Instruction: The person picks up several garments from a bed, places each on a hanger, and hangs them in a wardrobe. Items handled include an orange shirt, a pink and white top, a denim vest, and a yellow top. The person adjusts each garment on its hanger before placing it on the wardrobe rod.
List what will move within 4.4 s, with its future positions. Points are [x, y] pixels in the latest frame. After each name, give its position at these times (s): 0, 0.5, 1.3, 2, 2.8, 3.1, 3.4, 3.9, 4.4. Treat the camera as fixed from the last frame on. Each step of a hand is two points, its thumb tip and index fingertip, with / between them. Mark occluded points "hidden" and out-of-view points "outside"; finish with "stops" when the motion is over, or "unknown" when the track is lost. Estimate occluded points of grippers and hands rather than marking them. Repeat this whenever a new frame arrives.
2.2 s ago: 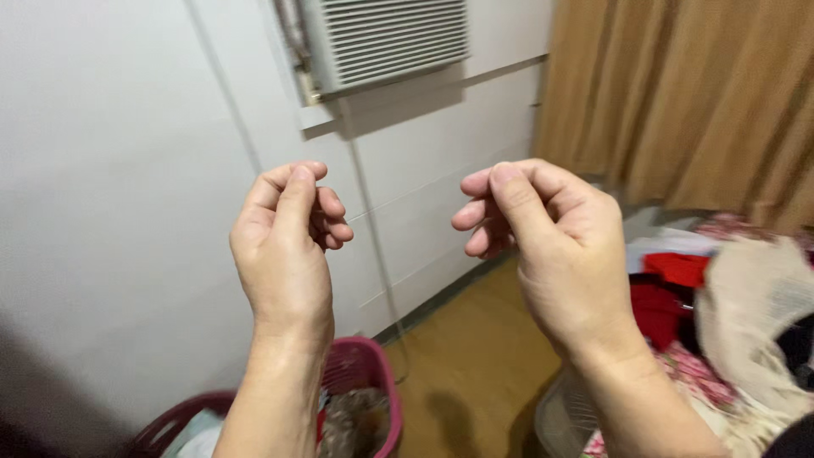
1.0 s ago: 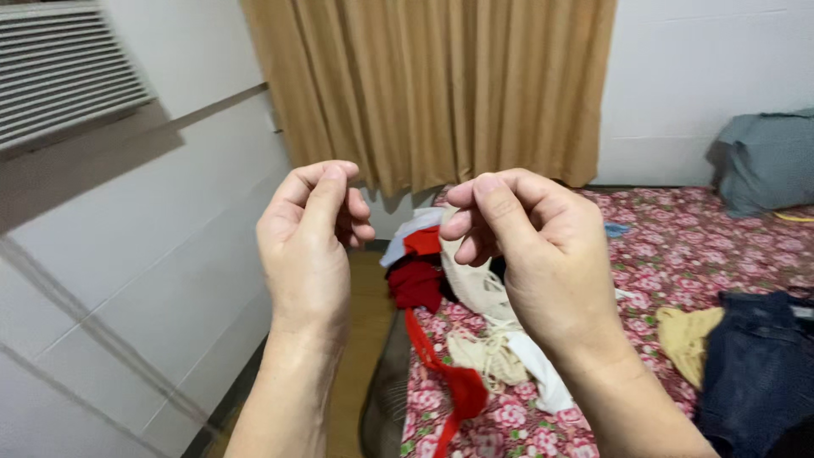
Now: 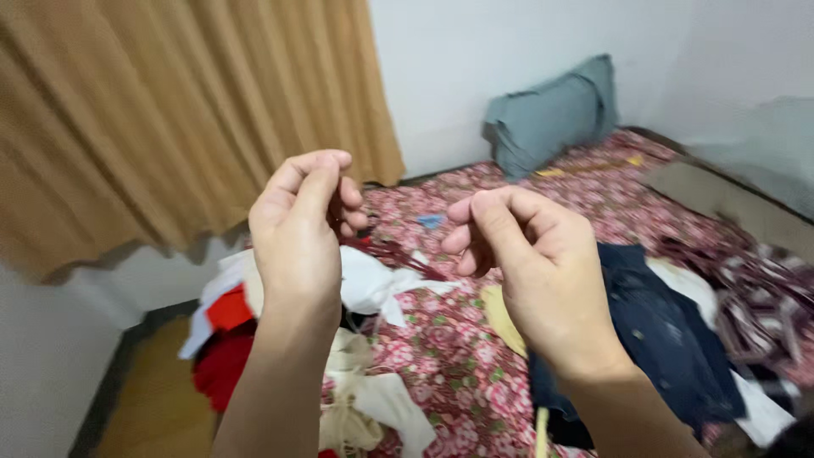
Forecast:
blue denim vest on black hanger: [649, 350] [649, 350] [649, 350] [649, 350] [573, 318] [571, 318] [576, 309] [587, 244] [592, 154]
left hand: [324, 163]/[342, 167] [579, 134]/[587, 140] [614, 132]/[620, 136] [551, 196]/[553, 200] [532, 262]/[520, 260] [534, 265]/[521, 262] [535, 262]/[521, 258] [543, 213]/[505, 205] [548, 168]/[527, 175]
right hand: [480, 204]/[454, 221] [701, 173]/[670, 186] [736, 145]/[715, 157] [628, 187]/[624, 190] [575, 256]/[583, 249] [572, 257]/[583, 251] [575, 247]/[581, 237] [584, 178]/[585, 165] [608, 87]/[606, 74]

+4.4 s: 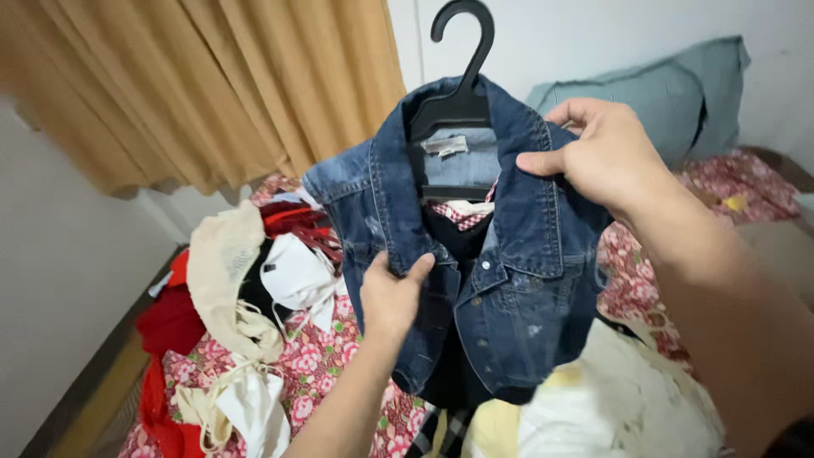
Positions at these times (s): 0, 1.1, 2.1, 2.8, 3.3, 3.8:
blue denim vest on black hanger: [464, 274] [485, 288] [469, 291] [474, 286] [472, 293] [463, 290]
left hand: [429, 262]/[404, 259] [262, 195]/[251, 213] [451, 269]/[443, 212] [455, 286]/[437, 233] [469, 302]/[470, 272] [398, 205]/[350, 184]
right hand: [523, 163]/[534, 135] [544, 140]/[552, 114] [507, 140]/[518, 113] [513, 146]/[528, 119] [518, 143]/[532, 119] [511, 161]/[516, 134]

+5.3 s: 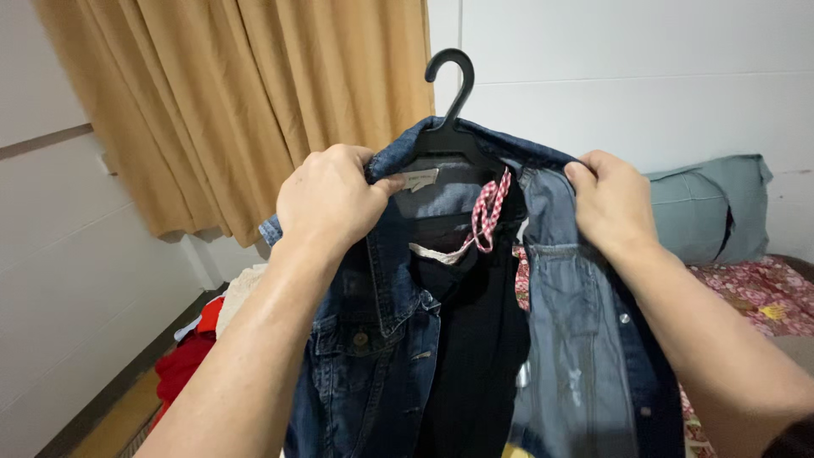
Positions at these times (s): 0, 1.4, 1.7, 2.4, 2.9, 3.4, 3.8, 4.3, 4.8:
blue denim vest on black hanger: [464, 337] [410, 366] [363, 349] [147, 417] outside outside outside hidden hidden
left hand: [403, 182]/[379, 177] [343, 209]/[323, 208] [203, 224]/[190, 213] outside outside unknown
right hand: [571, 166]/[577, 167] [465, 229]/[471, 229] [397, 219]/[405, 221] [163, 238]/[177, 244] outside outside unknown

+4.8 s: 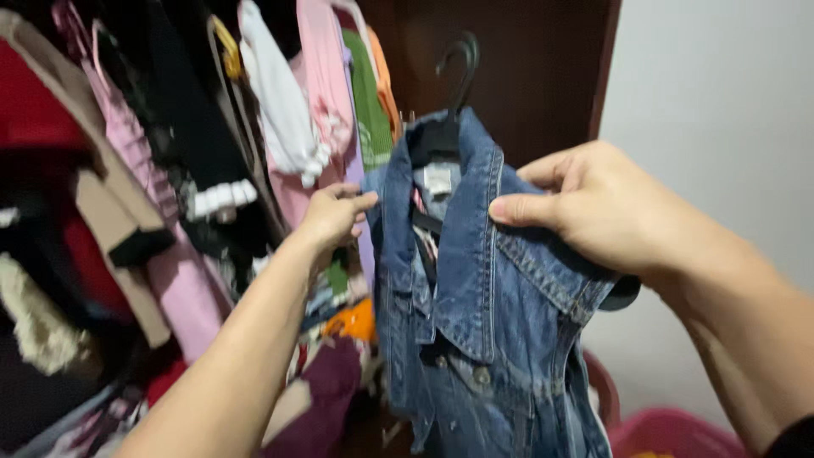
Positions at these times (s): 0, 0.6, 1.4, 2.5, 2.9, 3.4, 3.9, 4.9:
blue denim vest on black hanger: [471, 331] [463, 254] [443, 213] [451, 210] [483, 210] [500, 213] [478, 222] [442, 158]
orange shirt: [384, 89] [384, 89] [384, 89] [334, 160] [335, 162] [346, 139] stops
white lace-trimmed top: [356, 32] [356, 32] [336, 92] [309, 193] [303, 217] [270, 115] stops
green knit sweater with white stripes: [366, 108] [366, 108] [345, 174] [298, 225] [279, 230] [257, 180] stops
lavender top: [356, 178] [356, 178] [334, 213] [272, 248] [264, 242] [245, 102] stops
pink ribbed top: [324, 114] [324, 114] [282, 199] [229, 153] [205, 146] [217, 118] stops
left hand: [374, 201]/[360, 194] [379, 112]/[376, 111] [307, 87]/[328, 75] [248, 83]/[267, 78] [240, 74]/[262, 69] [283, 181]/[292, 147] [437, 128]/[434, 164] [428, 68]/[448, 97]
right hand: [496, 209]/[490, 209] [498, 149]/[501, 152] [469, 123]/[474, 127] [476, 112]/[479, 112] [497, 103]/[496, 107] [503, 101]/[503, 99] [473, 89]/[478, 77] [439, 53]/[448, 42]

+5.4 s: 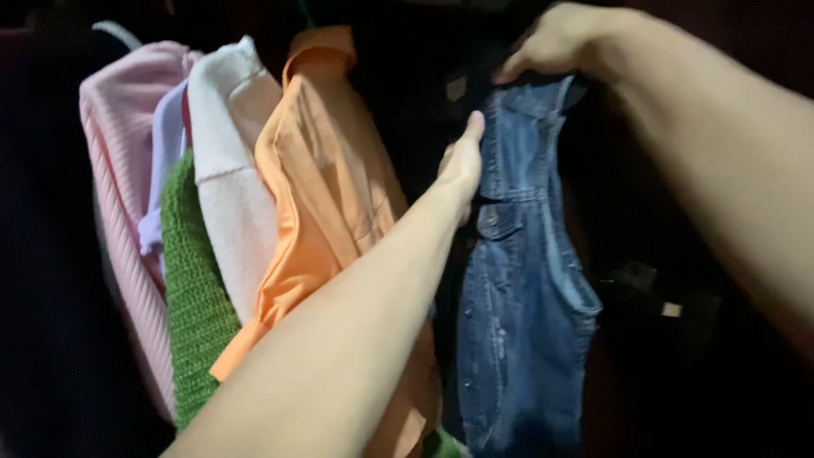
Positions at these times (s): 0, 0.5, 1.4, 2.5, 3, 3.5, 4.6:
blue denim vest on black hanger: [521, 254] [498, 260] [509, 240] [525, 348] stops
orange shirt: [331, 204] [331, 204] [331, 204] [331, 204] [419, 341] [416, 250] [479, 231]
white lace-trimmed top: [235, 191] [235, 191] [235, 191] [235, 191] [235, 191] [350, 350] [317, 290]
left hand: [475, 113]/[478, 142] [474, 173]/[438, 173] [501, 260]/[500, 260] [422, 226]/[388, 184] [332, 150]/[311, 100] [387, 122]/[369, 96] [261, 4]/outside
right hand: [497, 85]/[517, 67] [488, 101]/[508, 97] [534, 244]/[561, 226] [420, 181]/[426, 168] [322, 118]/[316, 117] [398, 84]/[407, 77] [395, 26]/[401, 10]

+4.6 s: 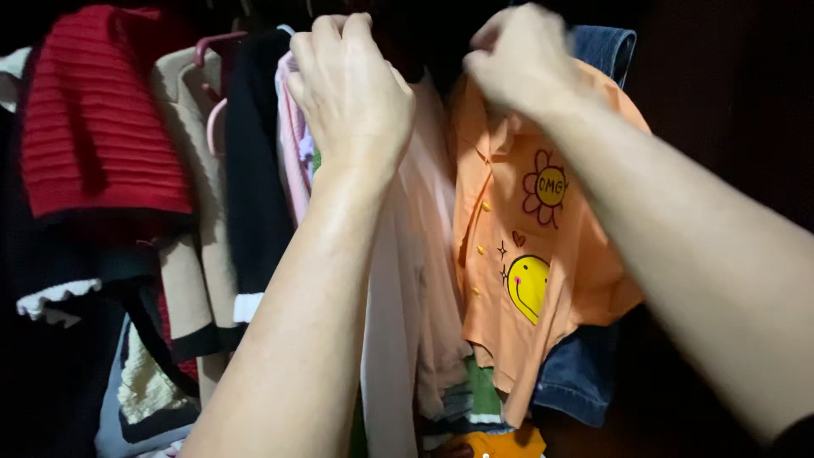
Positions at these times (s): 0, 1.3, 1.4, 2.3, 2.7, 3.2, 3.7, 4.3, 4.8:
orange shirt: [541, 235] [564, 232] stops
white lace-trimmed top: [407, 280] [514, 237] [513, 237] [523, 238] stops
maroon top: [356, 131] [356, 131] [410, 286] [450, 243] [454, 248] [489, 247] [489, 247] [489, 247] hidden
green knit sweater with white stripes: [317, 163] [317, 163] [317, 163] [317, 163] [402, 278] [453, 265] [465, 257] [447, 287] [447, 287]
lavender top: [307, 146] [307, 146] [307, 146] [307, 146] [307, 146] [307, 146] [307, 146] [407, 254] [448, 214]
pink ribbed top: [293, 146] [293, 146] [293, 146] [293, 146] [293, 146] [293, 146] [293, 146] [375, 217] [392, 231]
left hand: [379, 57]/[362, 8] [431, 96]/[415, 67] [418, 105]/[394, 68] [497, 70]/[463, 82] [383, 118]/[365, 106] [466, 88]/[447, 98] [295, 72]/[295, 52] [366, 91]/[358, 86] [399, 80]/[391, 75]
right hand: [477, 56]/[482, 40] [506, 58]/[534, 46] [498, 65]/[514, 46] [511, 44]/[511, 37] [431, 69]/[425, 61] [459, 56]/[451, 48] [385, 58]/[381, 47] [396, 94]/[404, 98] [442, 71]/[456, 71]

